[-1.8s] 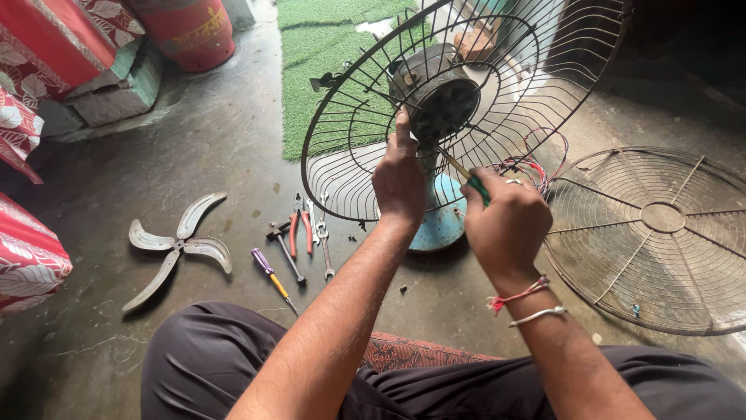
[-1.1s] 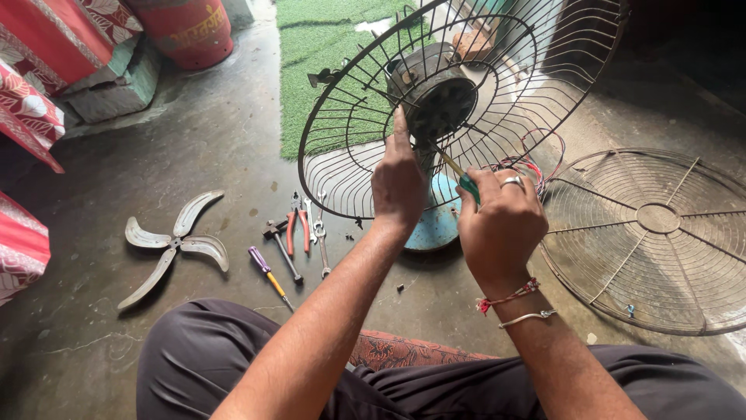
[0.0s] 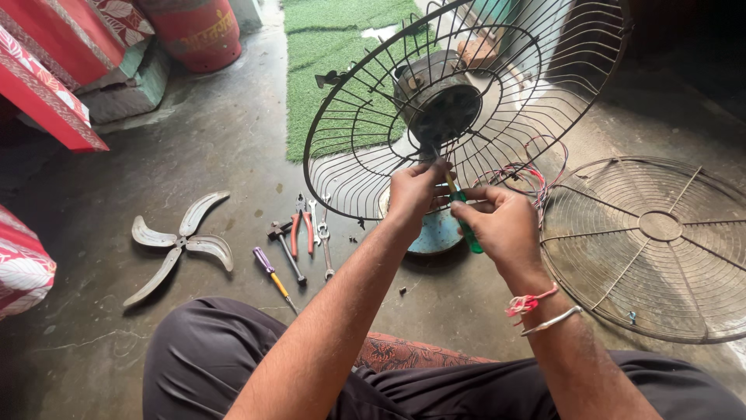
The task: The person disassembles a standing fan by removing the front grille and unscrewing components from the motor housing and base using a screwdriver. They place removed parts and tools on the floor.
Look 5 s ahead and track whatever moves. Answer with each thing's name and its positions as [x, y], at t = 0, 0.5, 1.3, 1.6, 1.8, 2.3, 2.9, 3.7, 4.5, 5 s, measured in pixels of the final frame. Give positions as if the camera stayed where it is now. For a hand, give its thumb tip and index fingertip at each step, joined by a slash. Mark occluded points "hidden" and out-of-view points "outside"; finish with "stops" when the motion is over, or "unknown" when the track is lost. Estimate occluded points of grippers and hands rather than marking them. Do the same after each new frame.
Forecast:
green-handled screwdriver: [459, 201] [451, 199] [452, 194] [448, 206] [457, 199] [453, 205] [447, 209] [453, 208] [458, 191] [470, 188]
left hand: [443, 159]/[449, 168] [443, 170]/[451, 172] [445, 167]/[448, 178] [440, 170]/[450, 172] [447, 168]/[444, 184] [440, 165]/[448, 175] [441, 171]/[452, 170] [441, 177]/[455, 175] [436, 157]/[446, 172] [431, 145]/[434, 154]
right hand: [453, 204]/[457, 195] [460, 198]/[452, 214] [444, 199]/[460, 188] [450, 199]/[438, 213] [451, 204]/[461, 200] [451, 195]/[445, 204] [447, 204]/[442, 216] [448, 199]/[448, 201] [460, 192]/[453, 193] [462, 201]/[474, 183]

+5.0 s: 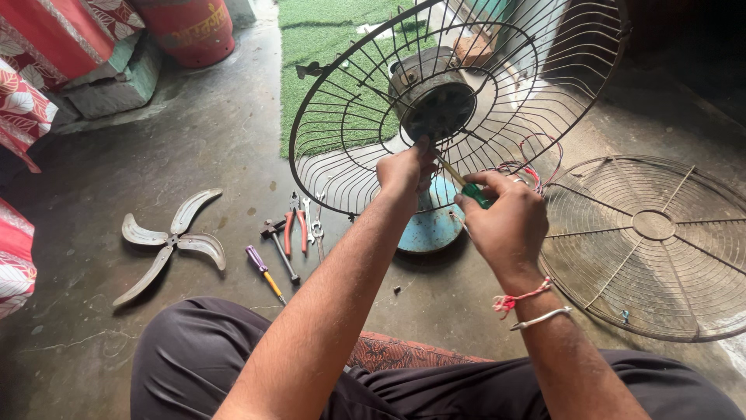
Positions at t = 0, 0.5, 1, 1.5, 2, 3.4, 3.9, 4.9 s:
green-handled screwdriver: [464, 184] [476, 176] [478, 177] [467, 220] [434, 273] [499, 185] [483, 174] [482, 172]
small dark screw: hidden hidden hidden [405, 224] [392, 273] [387, 282] stops
left hand: [424, 141]/[428, 150] [419, 143]/[432, 143] [418, 143]/[436, 144] [410, 222]/[407, 228] [394, 275]/[389, 271] [420, 166]/[410, 144] [429, 144]/[404, 93] [424, 118]/[415, 81]
right hand: [456, 198]/[468, 180] [470, 190]/[483, 173] [472, 188]/[484, 174] [461, 228]/[472, 214] [435, 284]/[439, 273] [491, 193]/[493, 184] [493, 173]/[480, 166] [496, 172]/[479, 166]

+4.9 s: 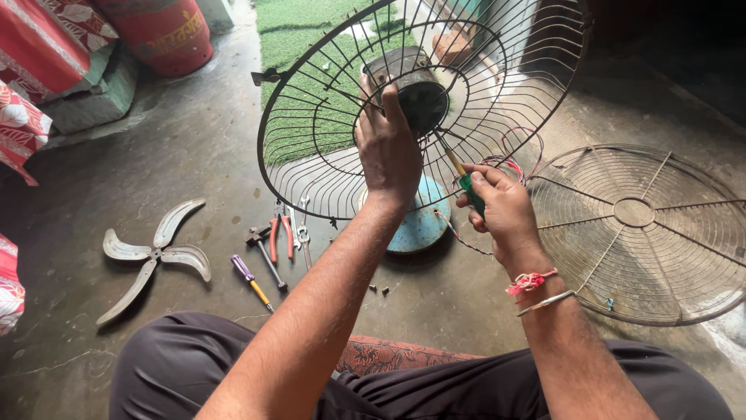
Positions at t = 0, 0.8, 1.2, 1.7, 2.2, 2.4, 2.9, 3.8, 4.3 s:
green-handled screwdriver: [463, 175] [464, 172] [466, 175] [468, 172] [472, 174] [473, 170] [480, 163] stops
left hand: [402, 123]/[390, 87] [410, 125]/[412, 75] [400, 123]/[407, 69] [414, 125]/[417, 76] stops
right hand: [476, 175]/[460, 169] [471, 171]/[462, 161] [478, 170]/[460, 169] [475, 171]/[470, 161] [465, 181]/[472, 161] [460, 174]/[485, 157] [469, 167]/[487, 158] stops

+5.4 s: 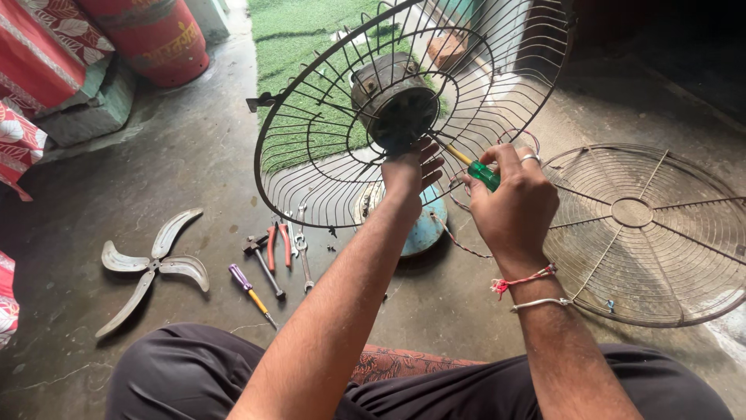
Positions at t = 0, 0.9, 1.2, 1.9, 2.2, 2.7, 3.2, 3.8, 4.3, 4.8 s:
green-handled screwdriver: [472, 166] [471, 169] [473, 166] [487, 166] [489, 164] [490, 166] [481, 185] [427, 276] [432, 289] [428, 290]
dark wire fan grille with clip: [416, 99] [416, 102] [417, 102] [418, 105] [419, 106] [417, 104] [426, 147] stops
left hand: [417, 145]/[427, 140] [419, 140]/[431, 139] [421, 138]/[431, 138] [429, 137]/[431, 138] [424, 140]/[436, 139] [427, 137]/[433, 138] [427, 175]/[437, 178] [369, 286]/[367, 286] [368, 282]/[369, 283] [372, 291]/[372, 290]
right hand: [465, 174]/[487, 164] [467, 166]/[480, 169] [465, 176]/[476, 159] [480, 169]/[494, 161] [484, 166]/[499, 162] [484, 168]/[496, 165] [477, 189]/[488, 184] [411, 286]/[417, 280] [412, 302]/[420, 288] [393, 306]/[392, 291]

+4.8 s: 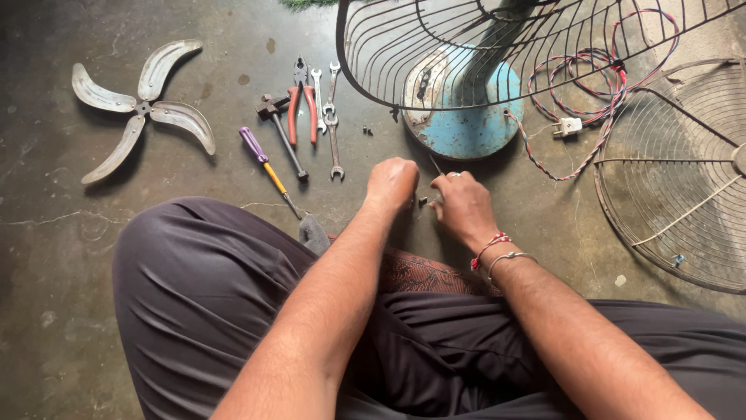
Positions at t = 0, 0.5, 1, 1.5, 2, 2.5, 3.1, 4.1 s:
green-handled screwdriver: [452, 194] [469, 207] [469, 207] [462, 197] [454, 186] [370, 155] hidden [332, 132]
small dark screw: [423, 201] [404, 183] [363, 126] hidden hidden hidden hidden hidden
left hand: [406, 184]/[406, 183] [384, 163]/[386, 162] [353, 125]/[354, 124] [348, 117]/[352, 116] [294, 110]/[299, 103] [319, 125]/[313, 107] [319, 105]/[318, 94] [334, 65]/[335, 47]
right hand: [433, 204]/[436, 188] [405, 178]/[406, 174] [366, 129]/[368, 126] [399, 156]/[401, 149] [447, 187]/[454, 181] [349, 151]/[360, 143] [326, 122]/[331, 115] [468, 88]/[481, 78]

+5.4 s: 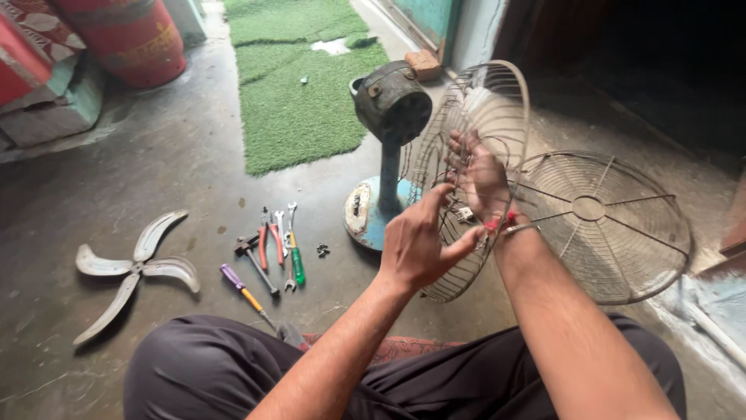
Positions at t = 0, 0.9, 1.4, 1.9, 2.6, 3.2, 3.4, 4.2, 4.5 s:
dark wire fan grille with clip: [469, 177] [544, 159] [606, 169] [601, 202] stops
fan motor on blue stand: [390, 157] [390, 157] [390, 157] [390, 157] [390, 157] [390, 157] [396, 150] [406, 172] [407, 180]
left hand: [481, 229]/[448, 182] [465, 195]/[434, 218] [535, 193]/[486, 198] [562, 209]/[509, 203] [499, 212]/[470, 190] [404, 162]/[377, 144] [416, 146]/[394, 129] [400, 158]/[403, 161] [404, 162]/[403, 165]
right hand: [475, 134]/[452, 136] [622, 144]/[610, 137] [708, 191]/[711, 196] [639, 224]/[705, 246] [577, 192]/[622, 181] [426, 182]/[442, 151] [405, 177]/[416, 149] [398, 194]/[404, 172] [432, 191]/[428, 172]

